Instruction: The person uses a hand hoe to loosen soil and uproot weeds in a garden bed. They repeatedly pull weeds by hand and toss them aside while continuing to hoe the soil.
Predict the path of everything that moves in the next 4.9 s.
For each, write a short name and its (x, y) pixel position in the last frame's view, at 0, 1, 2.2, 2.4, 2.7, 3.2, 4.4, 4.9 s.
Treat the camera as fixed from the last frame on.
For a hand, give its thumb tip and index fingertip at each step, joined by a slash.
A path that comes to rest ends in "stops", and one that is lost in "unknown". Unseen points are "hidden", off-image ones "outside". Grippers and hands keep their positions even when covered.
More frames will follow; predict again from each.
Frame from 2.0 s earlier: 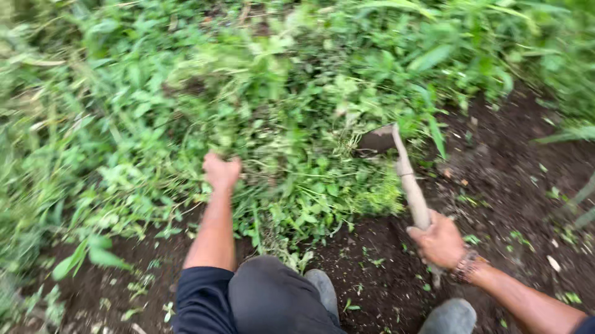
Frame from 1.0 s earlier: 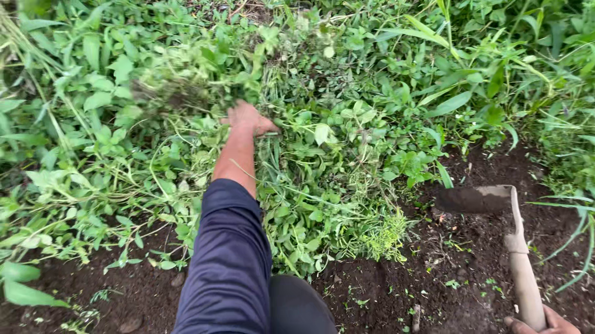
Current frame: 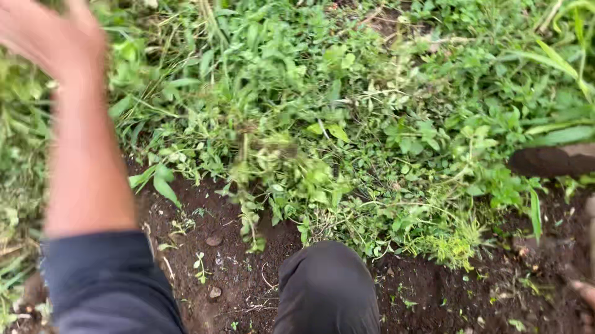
hand hoe with wooden handle: (572, 165) outside outside (593, 240) (477, 235) outside hidden outside
handful of loose leafy weeds: (381, 139) (381, 139) (236, 129) (250, 131) (257, 141) hidden hidden hidden
left hand: (77, 18)/outside (368, 130)/(388, 83) (247, 134)/(222, 97) (309, 197)/(314, 162) (308, 193)/(305, 165) (491, 311)/(536, 251) unknown
right hand: (552, 264)/(555, 279) outside (578, 313)/outside (577, 319)/outside (491, 310)/(494, 297) (585, 289)/outside (480, 326)/(481, 324) outside

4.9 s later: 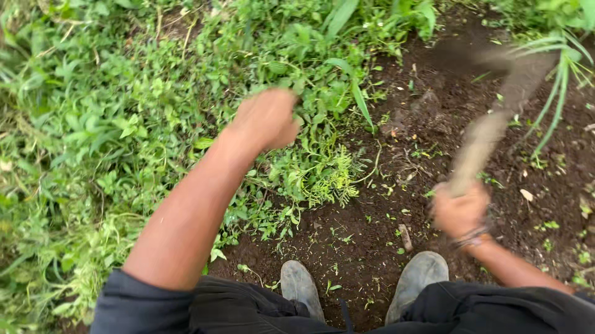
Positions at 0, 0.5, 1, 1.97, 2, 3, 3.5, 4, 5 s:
hand hoe with wooden handle: (491, 125) (427, 123) (403, 162) (561, 94) (577, 96) (449, 169) (455, 167) (521, 103) (394, 133)
feathery yellow-green weed: (327, 176) (327, 176) (327, 176) (327, 176) (327, 176) (344, 156) (374, 121) hidden hidden
left hand: (289, 120)/(284, 115) (253, 175)/(246, 157) (252, 173)/(244, 156) (250, 180)/(244, 165) (250, 180)/(244, 165) (383, 190)/(353, 178) (344, 161)/(339, 162) (27, 211)/outside (306, 145)/(309, 144)
right hand: (441, 183)/(445, 192) (419, 184)/(426, 179) (402, 216)/(407, 206) (460, 150)/(467, 150) (463, 143)/(470, 142) (429, 219)/(436, 217) (432, 214)/(438, 211) (482, 159)/(494, 157) (371, 170)/(367, 171)

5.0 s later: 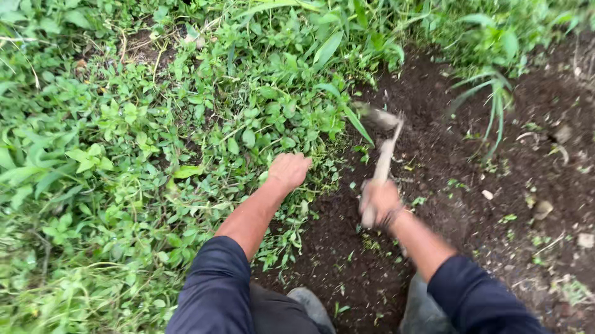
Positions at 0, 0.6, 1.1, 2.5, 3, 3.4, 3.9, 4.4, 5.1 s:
hand hoe with wooden handle: (387, 150) (376, 192) (349, 197) (395, 168) (387, 186) (389, 162) (365, 150) (360, 132) (338, 171)
tangled bunch of pale green weeds: (293, 172) (288, 172) (289, 166) (281, 198) (262, 192) (229, 153) (226, 161) (219, 175) (215, 186)
left hand: (303, 166)/(305, 166) (299, 172)/(305, 170) (286, 168)/(291, 167) unknown
right hand: (368, 186)/(364, 187) (355, 228)/(356, 230) (337, 240)/(341, 239) (364, 220)/(370, 219) (370, 242)/(375, 241) (361, 213)/(366, 212) (335, 200)/(336, 201) (346, 185)/(345, 184) (317, 231)/(320, 226)

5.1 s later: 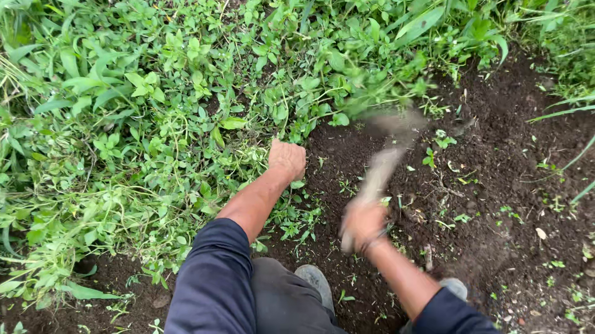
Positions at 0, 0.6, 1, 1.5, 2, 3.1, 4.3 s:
hand hoe with wooden handle: (386, 162) (411, 123) (395, 201) (386, 198) (395, 187) (340, 224) (477, 160)
tangled bunch of pale green weeds: (256, 144) (174, 170) (246, 175) (243, 166) stops
left hand: (293, 165)/(293, 166) (158, 168)/(138, 168) (321, 239)/(305, 179) (304, 226)/(299, 223) (280, 191)/(279, 195) (217, 182)/(224, 185) (368, 215)/(374, 205)
right hand: (346, 216)/(350, 212) (379, 180)/(387, 179) (417, 248)/(420, 242) (400, 253)/(403, 250) (406, 246)/(409, 240) (361, 269)/(361, 261) (446, 212)/(454, 209)

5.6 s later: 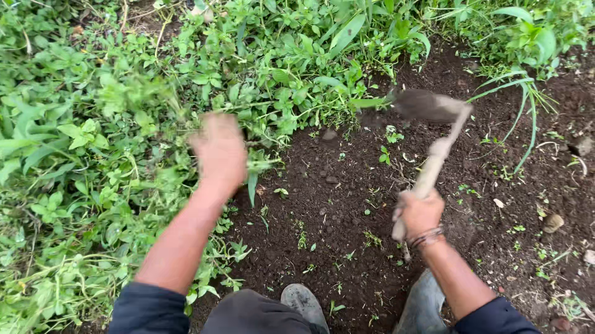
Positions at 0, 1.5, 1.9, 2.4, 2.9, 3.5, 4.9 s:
hand hoe with wooden handle: (440, 149) (345, 142) (307, 180) (308, 182) (307, 181) (309, 183) (277, 200)
tangled bunch of pale green weeds: (158, 148) (122, 218) (125, 215) (139, 237) (178, 227) (178, 227) (79, 190)
left hand: (226, 144)/(225, 120) (121, 211)/(96, 210) (261, 209)/(251, 168) (172, 226)/(167, 232) (219, 205)/(195, 187) (448, 227)/(448, 182) (140, 209)/(127, 202)
right hand: (402, 193)/(408, 193) (327, 198)/(334, 194) (316, 229)/(320, 226) (318, 229)/(321, 223) (315, 226)/(318, 219) (311, 223)/(314, 219) (288, 241)/(292, 232)

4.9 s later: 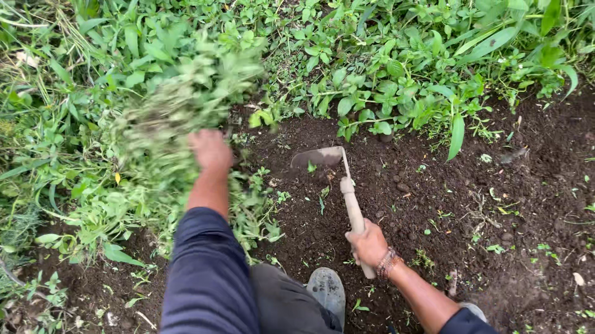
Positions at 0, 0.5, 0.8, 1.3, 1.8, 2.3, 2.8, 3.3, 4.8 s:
hand hoe with wooden handle: (348, 186) (317, 161) (322, 180) (331, 190) (311, 213) (352, 175) (338, 182) (341, 168) (348, 247)
tangled bunch of pale green weeds: (181, 116) (156, 164) (166, 163) (162, 166) (141, 179) (157, 186) (134, 152) (154, 166) (154, 166)
left hand: (225, 151)/(216, 140) (210, 171)/(203, 173) (273, 202)/(233, 174) (245, 211)/(235, 215) (170, 207)/(150, 213) (246, 254)/(220, 207) (169, 156)/(138, 143) (248, 189)/(243, 181) (239, 238)/(259, 191)
right hand: (346, 229)/(350, 222) (320, 207)/(324, 205) (331, 232)/(334, 222) (344, 236)/(345, 227) (341, 259)/(341, 250) (354, 225)/(360, 220) (347, 229)/(352, 222) (351, 218)/(356, 211) (324, 325)/(339, 322)

